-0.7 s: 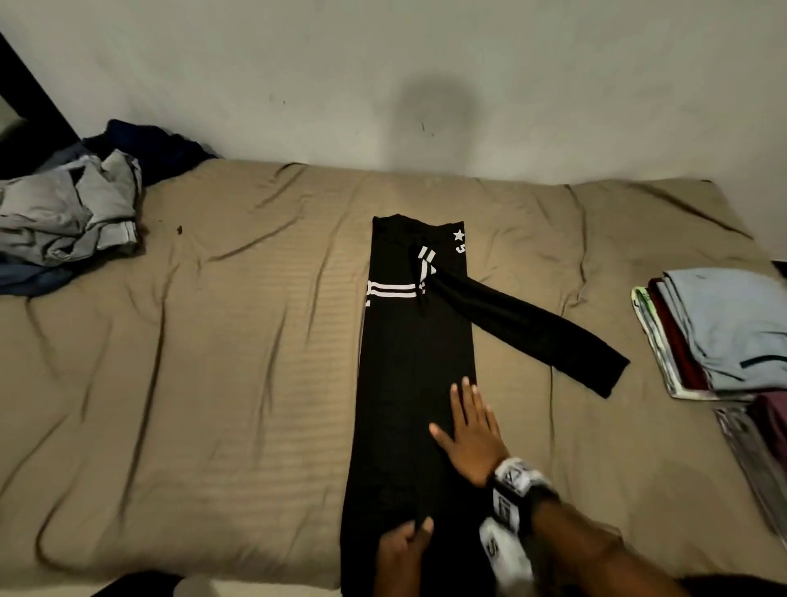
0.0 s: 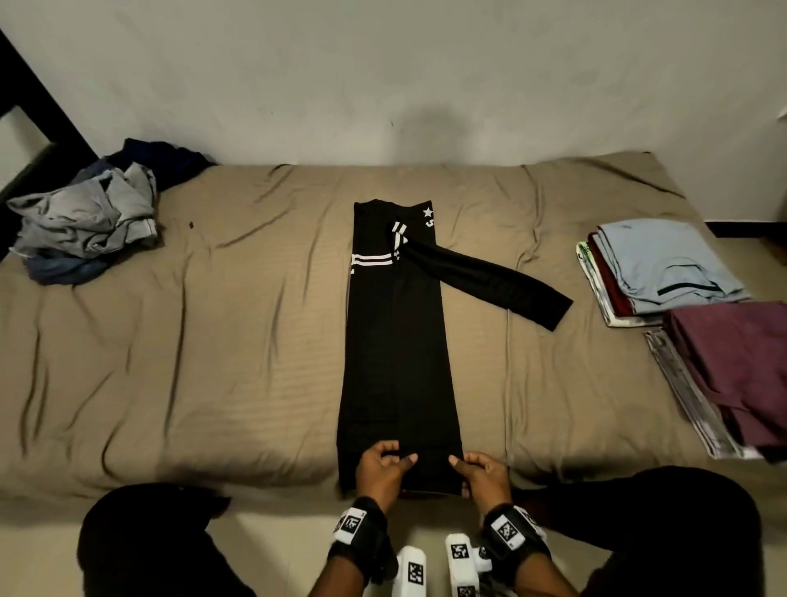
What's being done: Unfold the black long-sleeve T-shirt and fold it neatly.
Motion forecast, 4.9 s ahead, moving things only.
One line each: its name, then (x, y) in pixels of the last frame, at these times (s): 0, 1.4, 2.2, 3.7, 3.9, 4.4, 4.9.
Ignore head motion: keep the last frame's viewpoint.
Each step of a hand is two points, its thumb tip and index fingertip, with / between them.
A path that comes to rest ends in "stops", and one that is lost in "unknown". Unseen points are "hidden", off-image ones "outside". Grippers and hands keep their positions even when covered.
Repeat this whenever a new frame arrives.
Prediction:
left hand: (421, 458)/(404, 452) (444, 418)/(420, 397) (181, 234)/(191, 239) (412, 518)/(401, 458) (409, 524)/(400, 484) (410, 433)/(418, 407) unknown
right hand: (451, 466)/(455, 466) (516, 273)/(527, 265) (392, 386)/(422, 329) (429, 429)/(430, 423) (427, 442)/(436, 444) (419, 460)/(435, 410) unknown

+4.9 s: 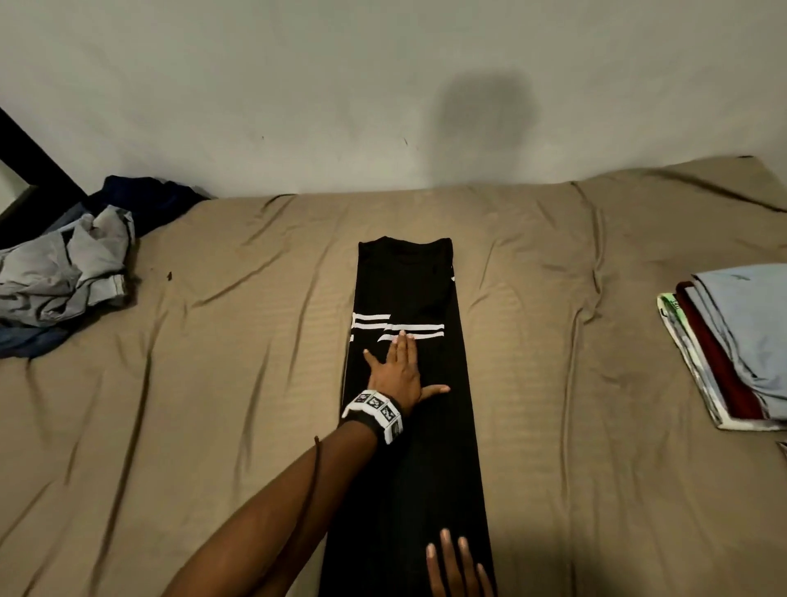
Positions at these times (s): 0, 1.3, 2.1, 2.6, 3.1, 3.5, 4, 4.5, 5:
black long-sleeve T-shirt: (412, 425) (412, 425) (409, 433) (404, 491) (406, 449) (404, 459) (403, 463) (403, 498) (410, 537)

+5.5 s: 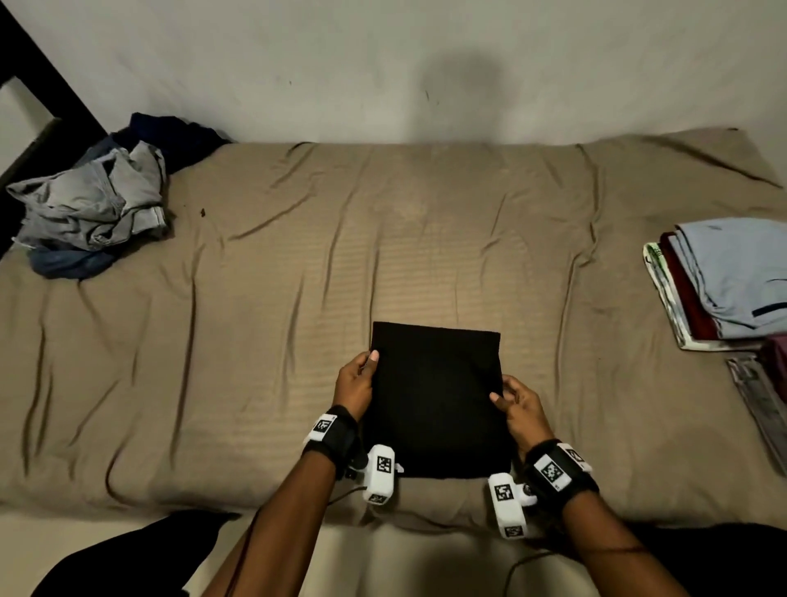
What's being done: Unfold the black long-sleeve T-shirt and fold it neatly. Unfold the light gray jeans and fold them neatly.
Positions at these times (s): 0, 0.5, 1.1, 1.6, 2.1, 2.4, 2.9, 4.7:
black long-sleeve T-shirt: (437, 400) (435, 409) (435, 419) (448, 405) (447, 430) (450, 429) (587, 364) hidden
left hand: (379, 357)/(389, 363) (374, 411)/(385, 431) (419, 497)/(407, 430) (378, 419)/(380, 401) (377, 386)/(364, 381) (397, 414)/(399, 429) (514, 350)/(527, 346) unknown
right hand: (490, 397)/(486, 384) (489, 425)/(483, 420) (460, 488)/(477, 427) (504, 405)/(502, 401) (506, 376)/(504, 400) (499, 420)/(499, 427) (638, 345)/(622, 333) unknown

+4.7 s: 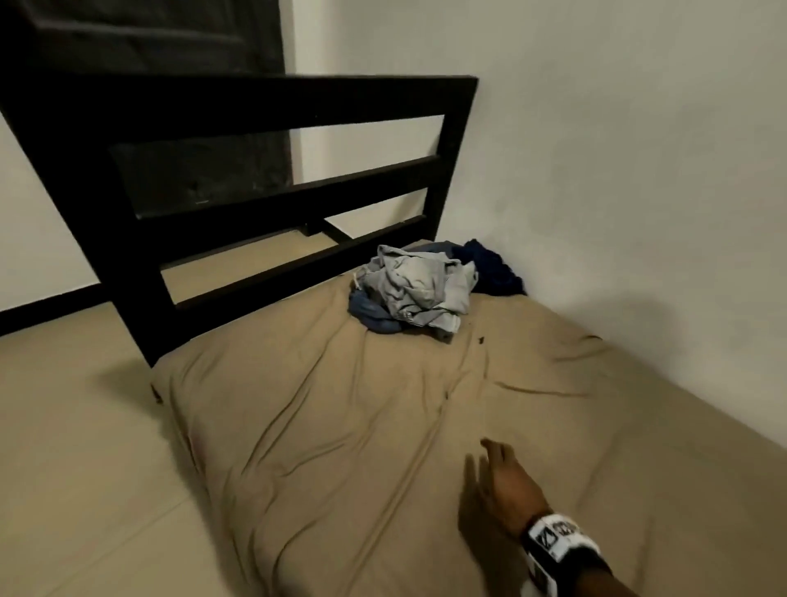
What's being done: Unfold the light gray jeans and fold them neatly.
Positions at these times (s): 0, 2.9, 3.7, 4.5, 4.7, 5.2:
light gray jeans: (418, 287) outside outside (769, 508) outside outside

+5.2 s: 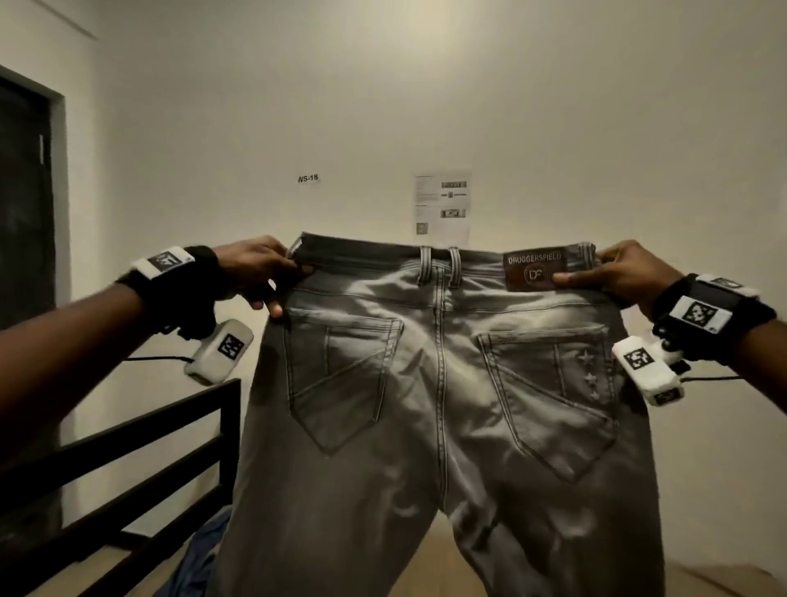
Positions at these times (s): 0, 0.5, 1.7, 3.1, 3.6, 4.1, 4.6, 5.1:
light gray jeans: (440, 437) (512, 376) outside outside stops
left hand: (311, 273)/(301, 291) (433, 280)/(430, 277) outside unknown
right hand: (556, 275)/(580, 286) (617, 269)/(623, 266) outside unknown

